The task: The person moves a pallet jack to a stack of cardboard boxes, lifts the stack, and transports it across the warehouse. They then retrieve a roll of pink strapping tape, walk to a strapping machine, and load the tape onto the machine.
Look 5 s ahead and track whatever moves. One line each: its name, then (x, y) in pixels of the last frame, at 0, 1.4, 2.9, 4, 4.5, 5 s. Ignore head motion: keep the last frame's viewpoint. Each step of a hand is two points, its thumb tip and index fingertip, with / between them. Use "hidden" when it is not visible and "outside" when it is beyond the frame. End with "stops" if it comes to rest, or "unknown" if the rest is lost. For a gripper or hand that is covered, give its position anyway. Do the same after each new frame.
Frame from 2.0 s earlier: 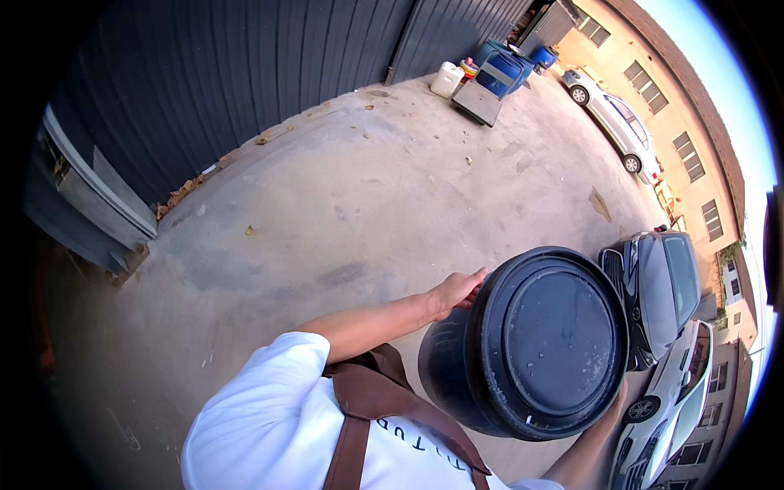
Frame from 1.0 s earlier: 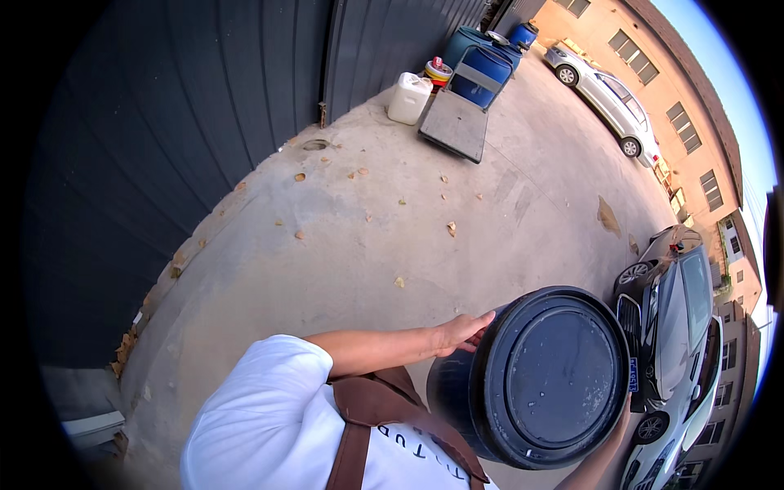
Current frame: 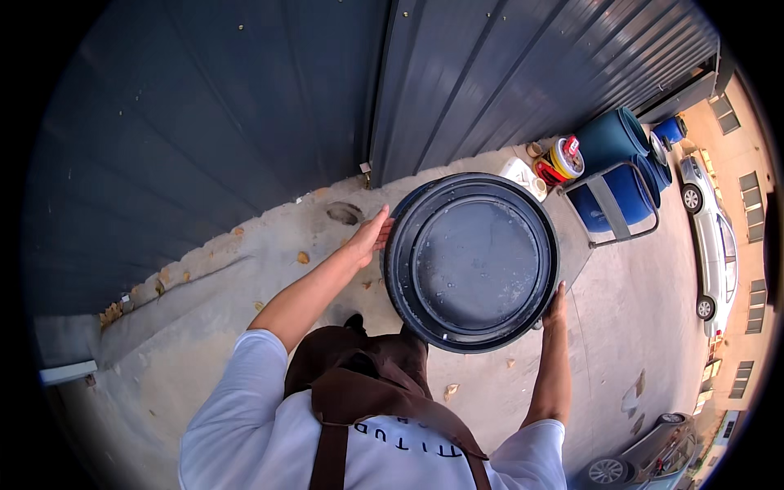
blue plastic barrel with black lid: (470, 261) (379, 177) stops
left hand: (392, 206)/(402, 225) (290, 379)/(294, 384) unknown
right hand: (567, 285)/(552, 289) (333, 238)/(343, 247) (109, 374)/(109, 368) (90, 434)/(92, 434) unknown

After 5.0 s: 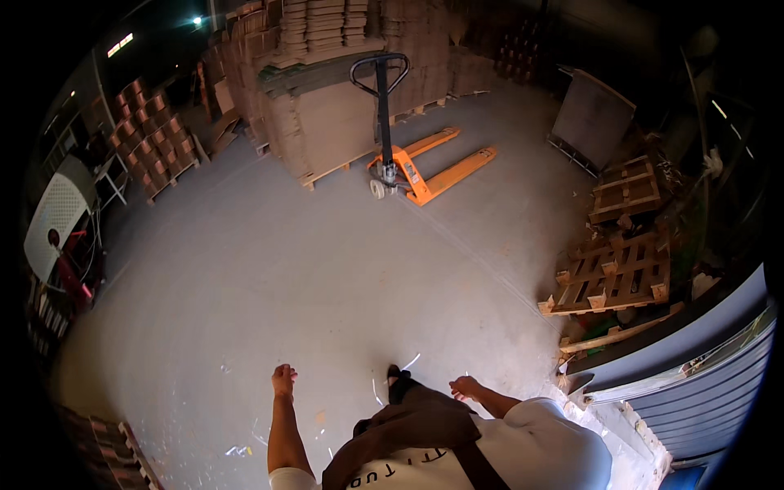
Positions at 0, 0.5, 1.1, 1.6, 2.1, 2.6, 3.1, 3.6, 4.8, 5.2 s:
orange pallet jack: (408, 174) (408, 174) (408, 174) (373, 101) (332, 110) (319, 137) (264, 161) (237, 155) (160, 89) (114, 76)
left hand: (288, 370)/(290, 370) (304, 354)/(306, 360) (329, 118)/(326, 116) (363, 78)/(361, 74) (317, 132)/(318, 127) (286, 175)/(287, 170) (241, 194)/(239, 191) (207, 200)/(206, 194) (123, 157)/(125, 148) (91, 114)/(90, 108)
right hand: (448, 383)/(449, 390) (404, 271)/(406, 280) (403, 87)/(409, 91) (413, 61)/(419, 68) (355, 125)/(360, 135) (310, 184)/(321, 194) (247, 213)/(257, 225) (205, 215)/(216, 219) (123, 116)/(128, 119) (95, 60)/(104, 66)

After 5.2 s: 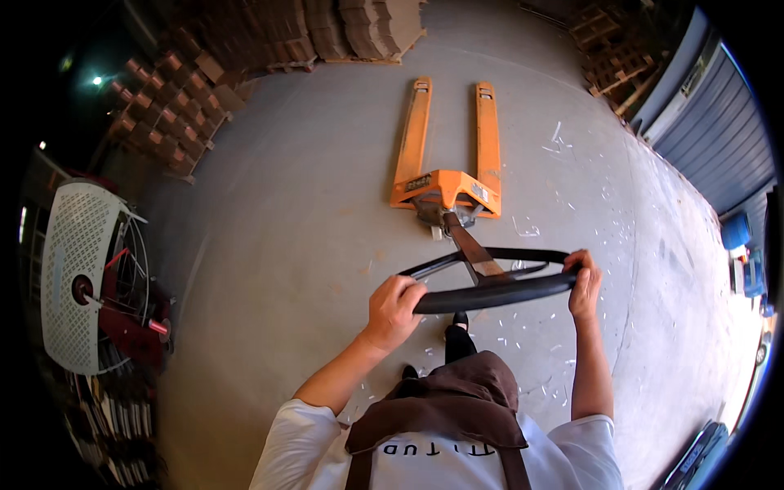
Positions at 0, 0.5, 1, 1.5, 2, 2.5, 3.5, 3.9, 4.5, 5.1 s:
orange pallet jack: (447, 192) (545, 305) (547, 352) (546, 349) (613, 341) (649, 315) (678, 213) (664, 173) (640, 116) (603, 81)
left hand: (430, 300)/(431, 292) (502, 264)/(505, 259) (528, 367)/(531, 364) (581, 319)/(585, 309) (629, 294)/(636, 286) (661, 261)/(667, 259) (664, 175)/(667, 172) (662, 151)/(664, 149) (633, 114)/(637, 114) (602, 87)/(606, 83)
right hand: (590, 269)/(573, 265) (624, 249)/(611, 249) (614, 419)/(603, 398) (580, 436)/(578, 427) (638, 389)/(635, 388) (679, 332)/(677, 333) (692, 208)/(690, 211) (687, 171)/(681, 175) (647, 106)/(641, 109) (596, 54)/(589, 57)

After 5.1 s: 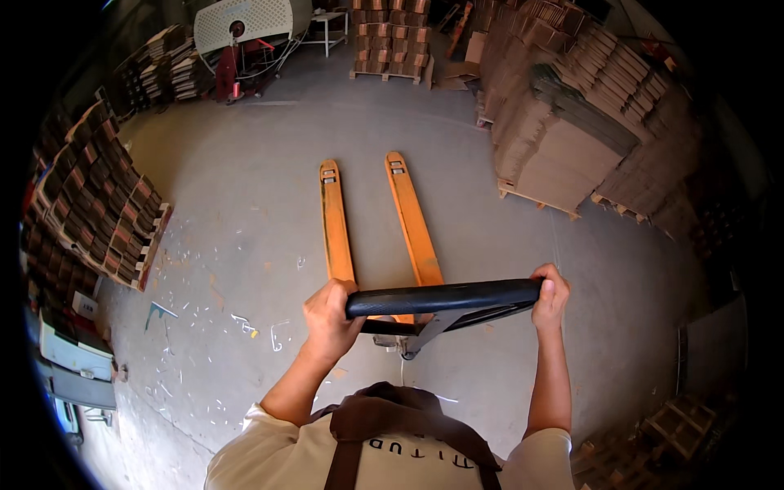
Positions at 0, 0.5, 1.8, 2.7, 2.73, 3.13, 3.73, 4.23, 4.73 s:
orange pallet jack: (392, 306) (411, 185) (335, 68) (350, 40) (352, 39) (366, 34) (375, 25) (385, 19) (382, 22)
left hand: (360, 303)/(351, 294) (324, 214)/(315, 202) (299, 70)/(297, 63) (332, 33)/(332, 29) (334, 33)/(334, 28) (358, 23)/(358, 21) (371, 19)/(372, 17) (373, 22)/(373, 19) (374, 32)/(373, 30)
right hand: (547, 277)/(535, 282) (441, 137)/(443, 147) (366, 45)/(366, 52) (372, 26)/(373, 29) (374, 25)/(375, 29) (395, 19)/(397, 23) (402, 14)/(404, 15) (390, 26)/(394, 22) (396, 31)/(403, 31)

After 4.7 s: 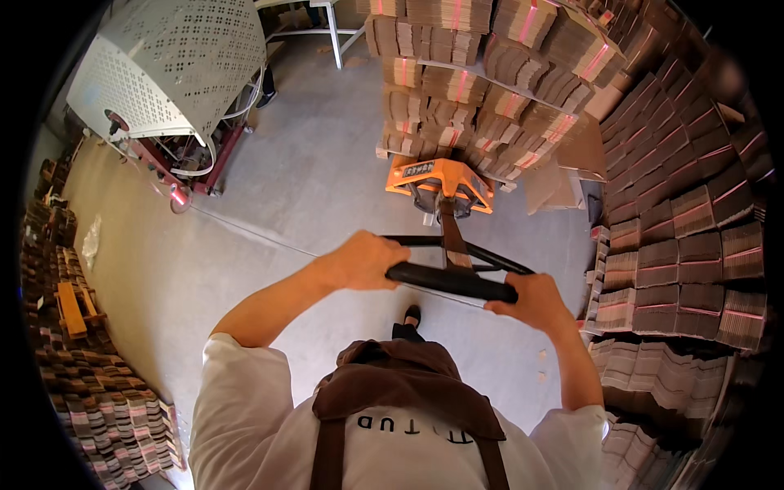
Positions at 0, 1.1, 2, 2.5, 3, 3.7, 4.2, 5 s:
orange pallet jack: (441, 184) (396, 233) (368, 287) (363, 286) (390, 283) (417, 295) (425, 303) (416, 291)
left hand: (395, 281)/(394, 263) (344, 394)/(335, 383) (377, 391)/(374, 375) (376, 390)/(373, 370) (372, 384)/(362, 361) (367, 380)/(354, 359) (376, 371)/(363, 348) (370, 400)/(357, 380)
right hand: (489, 309)/(516, 295) (404, 429)/(435, 424) (421, 399)/(442, 398) (427, 390)/(447, 390) (412, 393)/(438, 389) (405, 392)/(435, 384) (414, 389)/(442, 382) (409, 406)/(435, 401)

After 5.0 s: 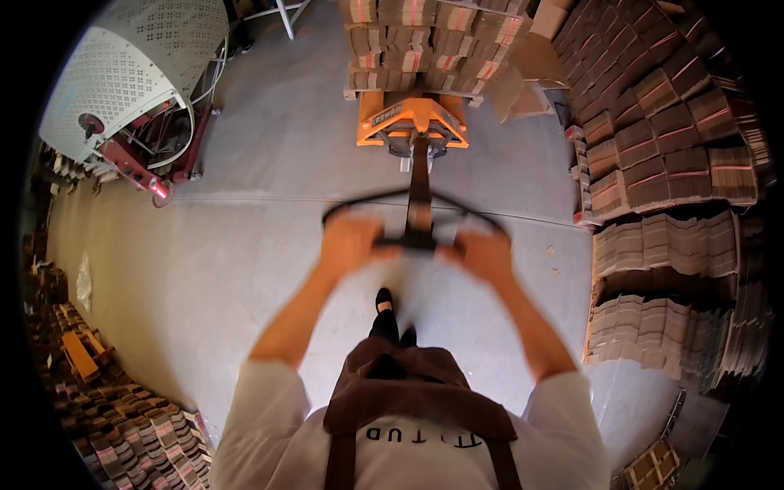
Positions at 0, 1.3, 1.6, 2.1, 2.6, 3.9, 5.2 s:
orange pallet jack: (414, 124) (432, 122) (420, 124) (424, 123) (425, 123) (425, 116) (419, 155)
pallet stack of bundled flat cardboard boxes: (426, 47) (443, 45) (434, 52) (437, 54) (437, 52) outside outside
left hand: (396, 262)/(376, 243) (429, 164)/(403, 146) (401, 342)/(386, 327) (399, 272)/(377, 254) (409, 231)/(386, 215) (405, 247)/(379, 231) (405, 329)/(385, 314)
right hand: (439, 255)/(464, 250) (469, 164)/(492, 169) (422, 345)/(442, 331) (430, 270)/(458, 264) (440, 242)/(466, 240) (423, 251)/(451, 253) (412, 328)/(434, 319)

